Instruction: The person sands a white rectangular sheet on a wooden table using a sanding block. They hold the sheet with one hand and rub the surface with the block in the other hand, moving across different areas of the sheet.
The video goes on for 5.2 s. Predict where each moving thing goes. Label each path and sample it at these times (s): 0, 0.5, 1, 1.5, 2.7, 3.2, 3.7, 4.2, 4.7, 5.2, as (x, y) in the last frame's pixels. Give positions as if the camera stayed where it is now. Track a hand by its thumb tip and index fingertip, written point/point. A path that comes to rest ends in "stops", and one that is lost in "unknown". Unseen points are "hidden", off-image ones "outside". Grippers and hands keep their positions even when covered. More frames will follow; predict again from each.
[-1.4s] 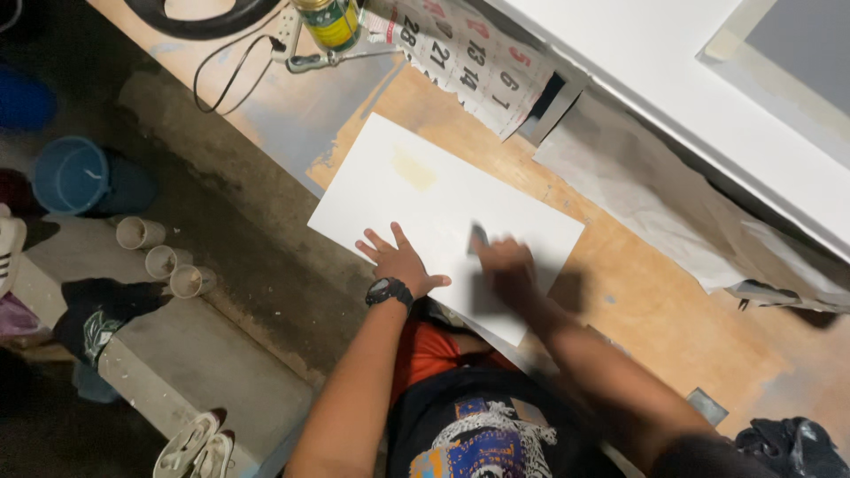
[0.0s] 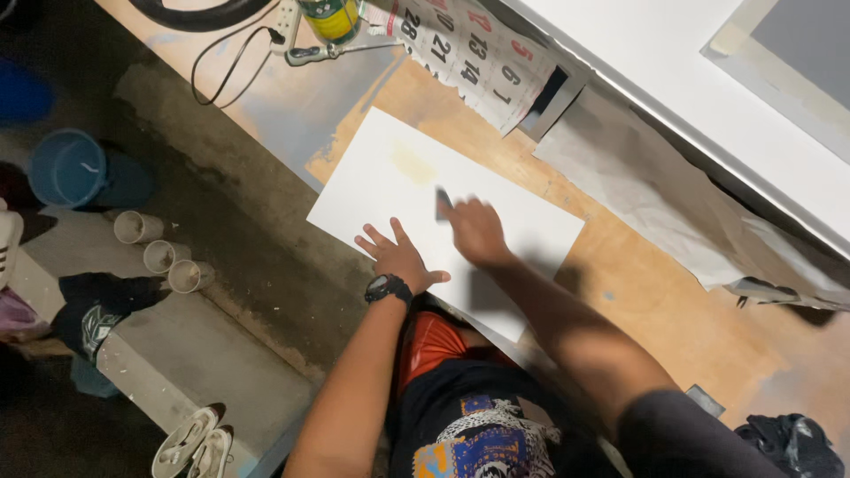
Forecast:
dark gray sanding block: (445, 206) (475, 281) (470, 256) (443, 175) (457, 179) (501, 248) (495, 244) (464, 167) (490, 195) (506, 264)
right hand: (453, 224)/(447, 225) (484, 301)/(477, 298) (473, 270)/(461, 259) (441, 195)/(443, 196) (466, 197)/(456, 191) (507, 260)/(495, 252) (503, 266)/(493, 252) (470, 193)/(461, 183) (488, 211)/(486, 209) (511, 283)/(503, 277)

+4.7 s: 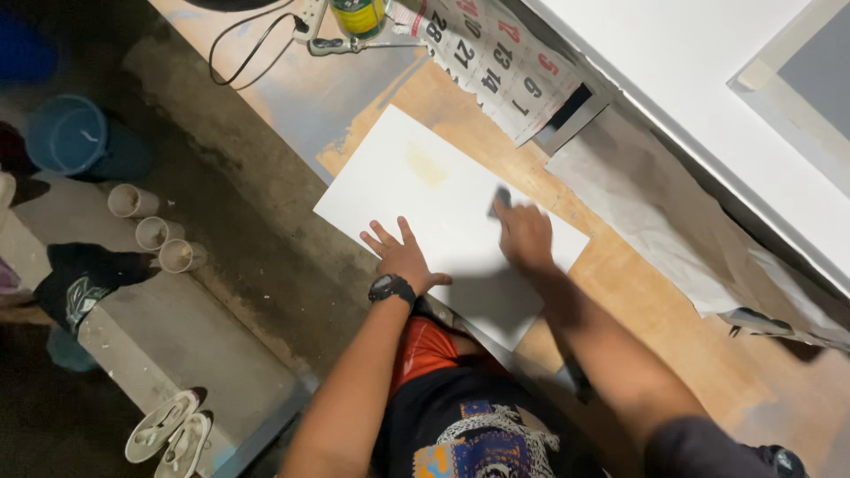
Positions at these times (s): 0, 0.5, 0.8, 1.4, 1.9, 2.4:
dark gray sanding block: (501, 203) (510, 273) (463, 168) (457, 184) (479, 268) (456, 217)
right hand: (497, 219)/(495, 217) (514, 292)/(506, 285) (467, 185)/(461, 182) (463, 203)/(456, 197) (484, 282)/(478, 278) (458, 235)/(459, 232)

